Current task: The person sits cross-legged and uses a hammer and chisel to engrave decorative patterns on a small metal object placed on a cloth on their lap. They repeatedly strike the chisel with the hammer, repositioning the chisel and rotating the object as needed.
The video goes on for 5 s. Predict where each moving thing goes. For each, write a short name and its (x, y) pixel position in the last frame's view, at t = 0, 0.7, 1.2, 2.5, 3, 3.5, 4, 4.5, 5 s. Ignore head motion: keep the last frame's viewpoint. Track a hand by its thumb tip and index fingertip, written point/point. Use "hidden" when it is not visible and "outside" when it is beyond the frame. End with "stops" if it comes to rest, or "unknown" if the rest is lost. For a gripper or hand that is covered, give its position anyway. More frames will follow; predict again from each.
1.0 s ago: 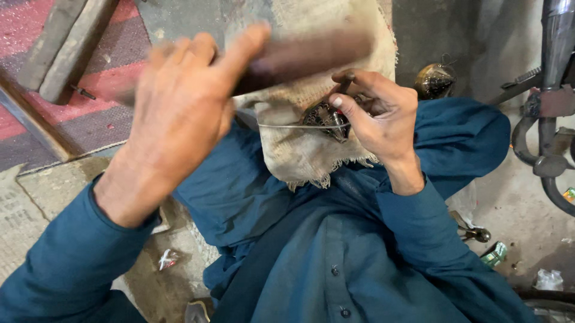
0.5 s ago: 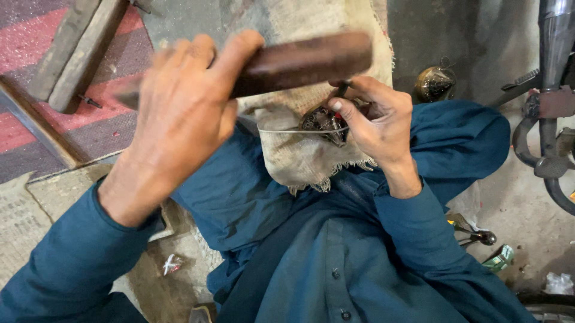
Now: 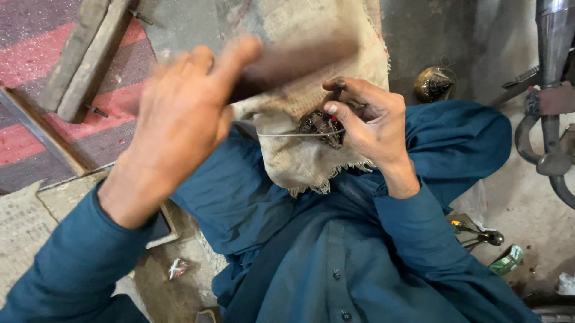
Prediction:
dark wooden mallet stick: (243, 79) (232, 78) (255, 75) (284, 42) (257, 44) (292, 39) (289, 40) (250, 39) (269, 59)
small metal chisel: (335, 97) (335, 98) (348, 96) (345, 96) (347, 94) (345, 93) (345, 92) (345, 94) (351, 100)
left hand: (224, 85)/(252, 41) (218, 89)/(254, 37) (236, 112)/(249, 49) (244, 87)/(279, 17) (238, 65)/(280, 16) (250, 75)/(286, 9) (239, 57)/(288, 10) (229, 51)/(280, 15) (238, 90)/(260, 34)
right hand: (329, 107)/(330, 85) (330, 107)/(330, 89) (340, 103)/(344, 84) (338, 106)/(344, 88) (340, 104)/(343, 89) (341, 102)/(342, 85) (341, 103)/(341, 85) (341, 103)/(341, 87) (341, 108)/(348, 88)

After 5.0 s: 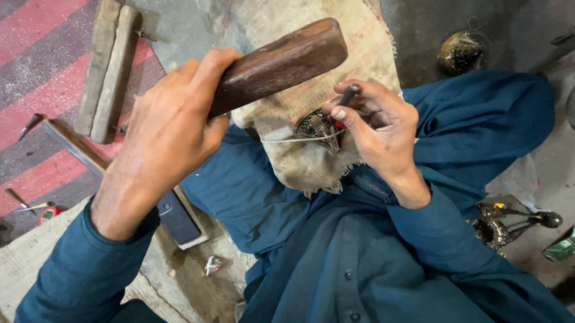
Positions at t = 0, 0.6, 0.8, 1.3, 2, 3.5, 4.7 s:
dark wooden mallet stick: (238, 84) (192, 76) (208, 87) (268, 217) (292, 235) (271, 237) (188, 168)
small metal chisel: (345, 100) (340, 103) (343, 101) (355, 107) (397, 126) (313, 118) (309, 120)
left hand: (223, 111)/(231, 56) (208, 67)/(252, 27) (215, 91)/(253, 42) (262, 238)/(277, 203) (322, 157)/(352, 119) (265, 253)/(268, 230) (204, 157)/(203, 120)
right hand: (336, 109)/(341, 87) (333, 112)/(340, 93) (337, 111)/(343, 95) (340, 119)/(353, 104) (380, 125)/(382, 113) (309, 129)/(300, 111) (308, 127)/(300, 114)

